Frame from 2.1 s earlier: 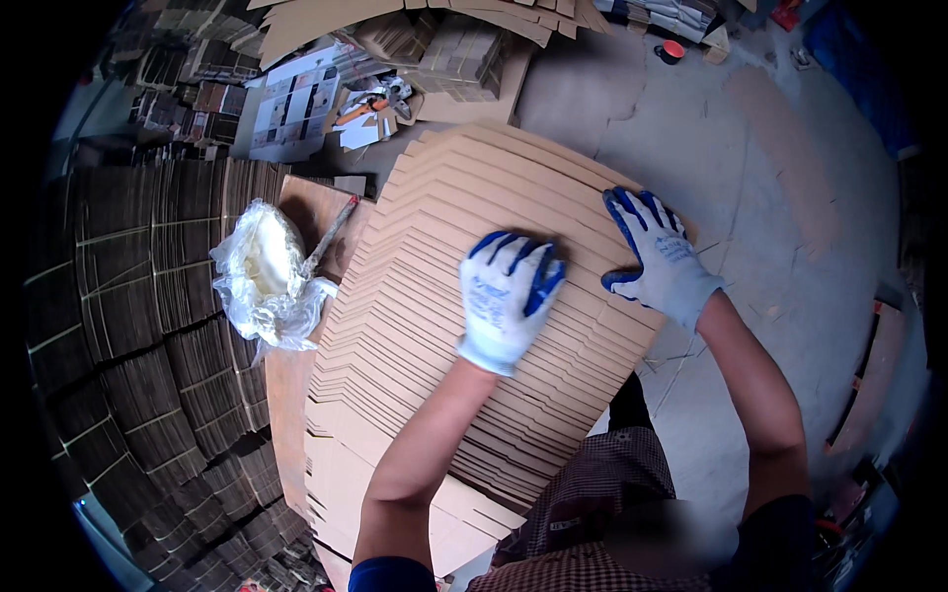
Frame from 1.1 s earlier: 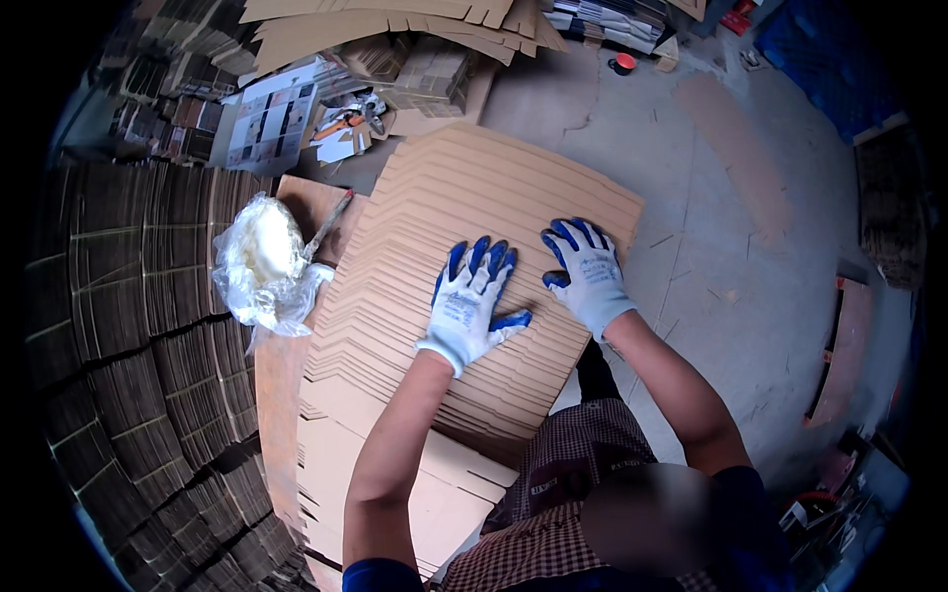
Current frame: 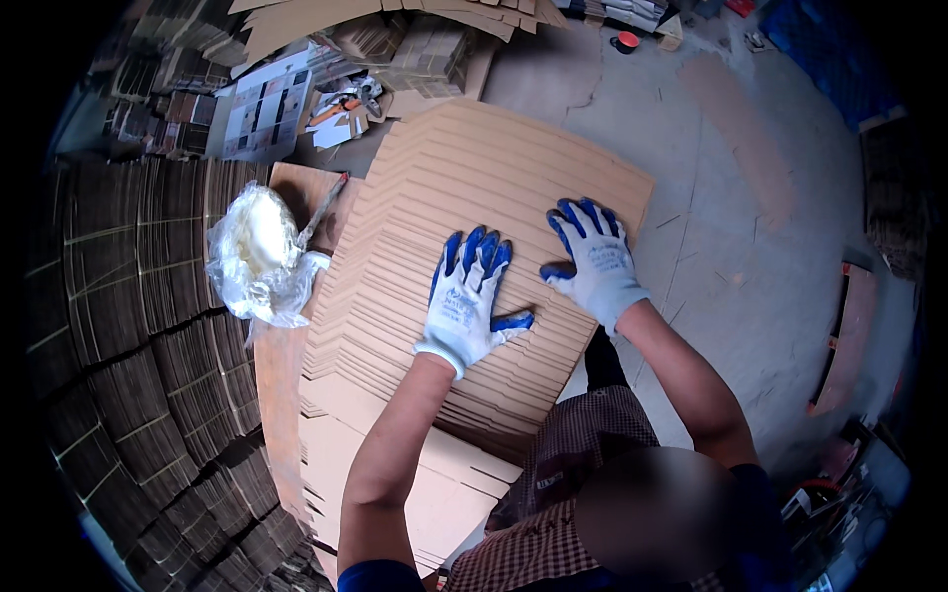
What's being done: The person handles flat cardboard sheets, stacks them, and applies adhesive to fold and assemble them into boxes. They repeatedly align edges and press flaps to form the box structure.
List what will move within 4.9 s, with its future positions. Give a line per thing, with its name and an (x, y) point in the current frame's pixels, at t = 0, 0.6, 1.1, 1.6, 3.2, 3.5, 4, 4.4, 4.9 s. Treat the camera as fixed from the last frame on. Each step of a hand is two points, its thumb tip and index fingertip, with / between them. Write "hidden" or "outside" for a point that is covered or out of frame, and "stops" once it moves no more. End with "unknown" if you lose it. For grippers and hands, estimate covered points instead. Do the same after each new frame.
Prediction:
fanned stack of flat cardboard sheets: (471, 274) (467, 279) (464, 282) (460, 282) (454, 289) (453, 292) (451, 292) (451, 293) (448, 299)
left hand: (534, 319)/(507, 240) (528, 326)/(503, 248) (526, 331)/(503, 252) (524, 335)/(499, 257) (506, 371)/(484, 295) (501, 368)/(478, 296) (507, 356)/(475, 280) (503, 359)/(471, 284) (501, 369)/(470, 296)
right hand: (552, 263)/(553, 214) (547, 270)/(553, 214) (545, 276)/(552, 218) (545, 277)/(554, 217) (531, 293)/(530, 243) (533, 291)/(531, 241) (537, 292)/(532, 242) (537, 291)/(533, 241) (518, 317)/(517, 270)

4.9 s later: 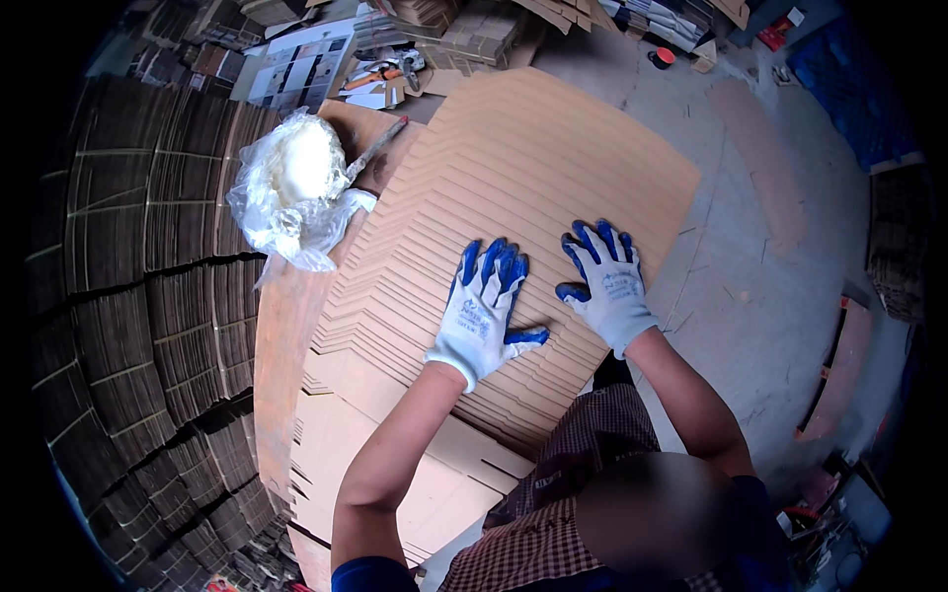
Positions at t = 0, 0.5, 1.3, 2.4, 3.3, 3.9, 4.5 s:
fanned stack of flat cardboard sheets: (496, 259) (495, 260) (494, 259) (491, 265) (489, 270) (487, 274) (480, 279)
left hand: (546, 336)/(525, 255) (548, 338)/(523, 258) (544, 343)/(516, 265) (544, 323)/(524, 265) (555, 313)/(527, 245) (517, 354)/(492, 290) (521, 357)/(490, 290)
right hand: (563, 288)/(567, 239) (566, 283)/(567, 241) (559, 290)/(567, 240) (573, 272)/(572, 229) (569, 276)/(570, 238) (533, 304)/(533, 266) (537, 303)/(536, 264)

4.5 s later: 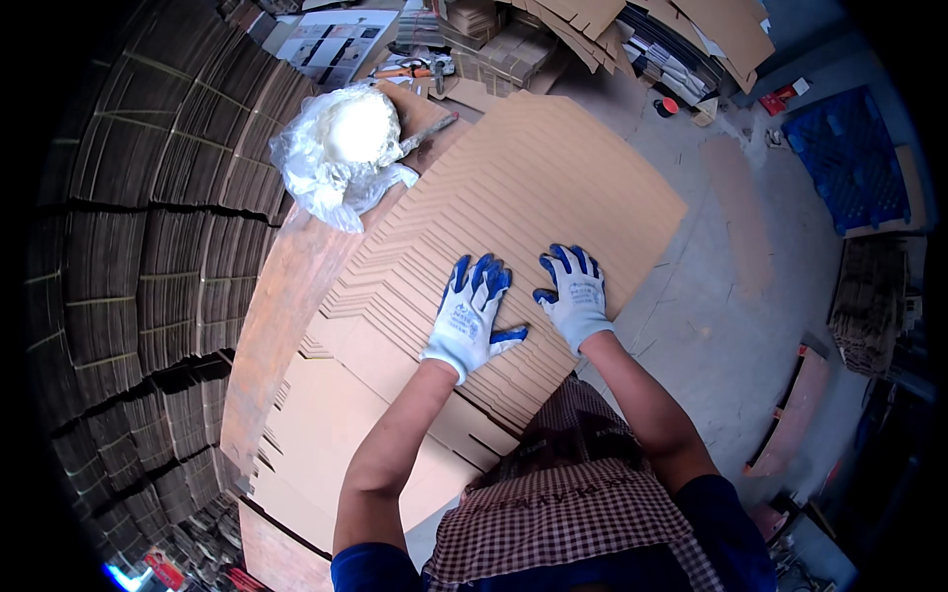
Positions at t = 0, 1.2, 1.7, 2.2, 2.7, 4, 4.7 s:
left hand: (525, 335)/(507, 272) (516, 348)/(502, 281) (512, 351)/(500, 284) (510, 353)/(498, 288) (524, 349)/(511, 287) (511, 370)/(500, 308) (461, 326)/(453, 282)

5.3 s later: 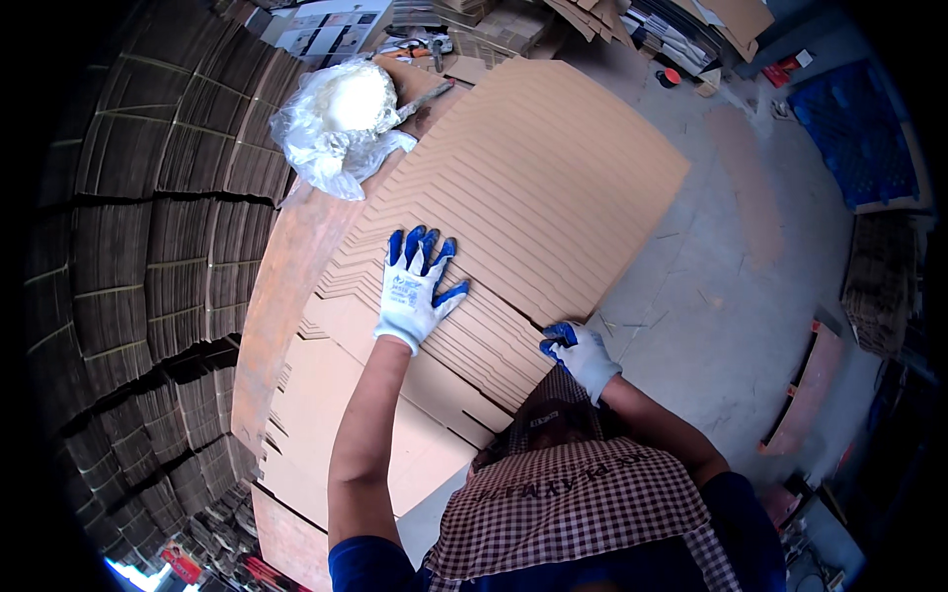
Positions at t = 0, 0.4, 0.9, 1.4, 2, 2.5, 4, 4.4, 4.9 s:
fanned stack of flat cardboard sheets: (499, 241) (499, 242) (498, 242) (493, 245) (490, 247) (493, 248) (482, 256) stops
right hand: (542, 344)/(546, 336) (546, 347)/(547, 335) (549, 345)/(549, 333) (539, 317)/(549, 297) (524, 305)/(534, 285) (522, 306)/(534, 285) (503, 319)/(518, 292) (505, 317)/(519, 290) (490, 326)/(504, 303)

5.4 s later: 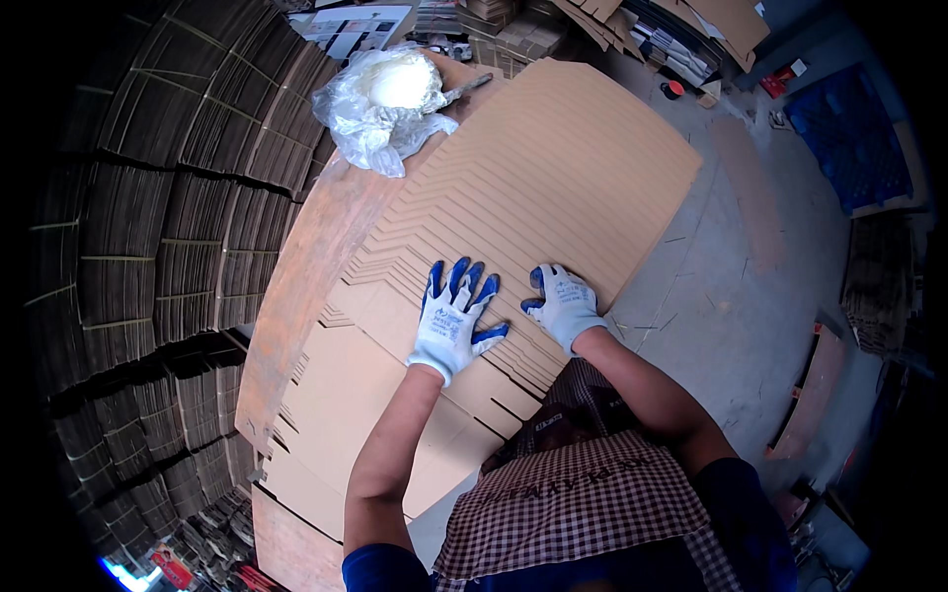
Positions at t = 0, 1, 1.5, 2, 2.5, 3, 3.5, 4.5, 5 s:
left hand: (505, 331)/(496, 280) (516, 370)/(508, 317) (515, 373)/(504, 320) (477, 332)/(479, 294) (478, 331)/(478, 293) (478, 333)/(477, 294) (509, 330)/(483, 327) (516, 328)/(489, 322) (519, 322)/(490, 322)

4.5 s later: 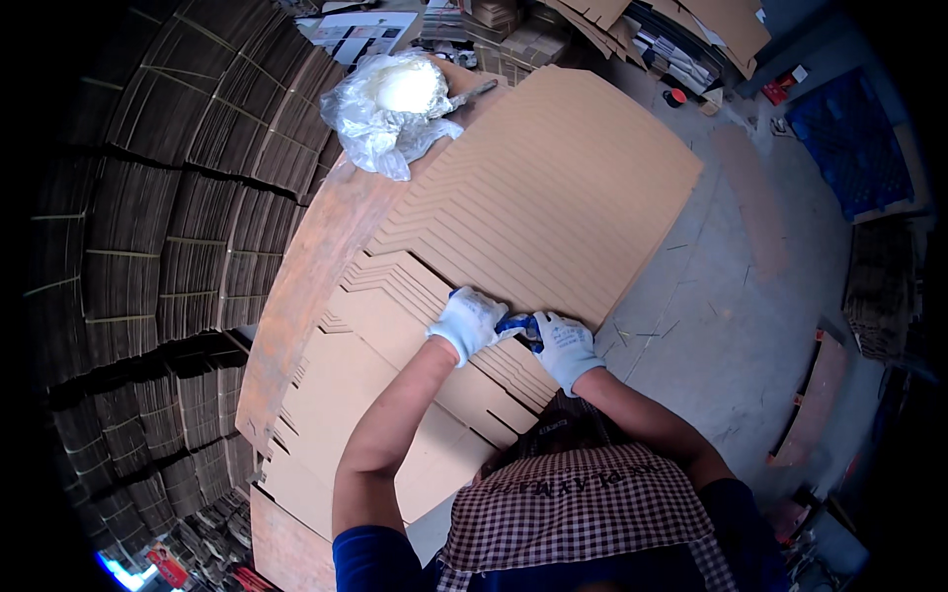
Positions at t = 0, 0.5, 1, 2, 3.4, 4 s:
fanned stack of flat cardboard sheets: (515, 246) (533, 241) (528, 233) (546, 220) (540, 221) (536, 226)
left hand: (519, 331)/(492, 324) (522, 324)/(494, 324) (512, 329)/(486, 333) (551, 298)/(521, 301) (551, 294)/(521, 303) (544, 301)/(518, 310)
right hand: (533, 344)/(538, 326) (614, 296)/(640, 283) (619, 282)/(622, 294) (576, 317)/(585, 289) (561, 319)/(567, 293) (562, 320)/(569, 294)

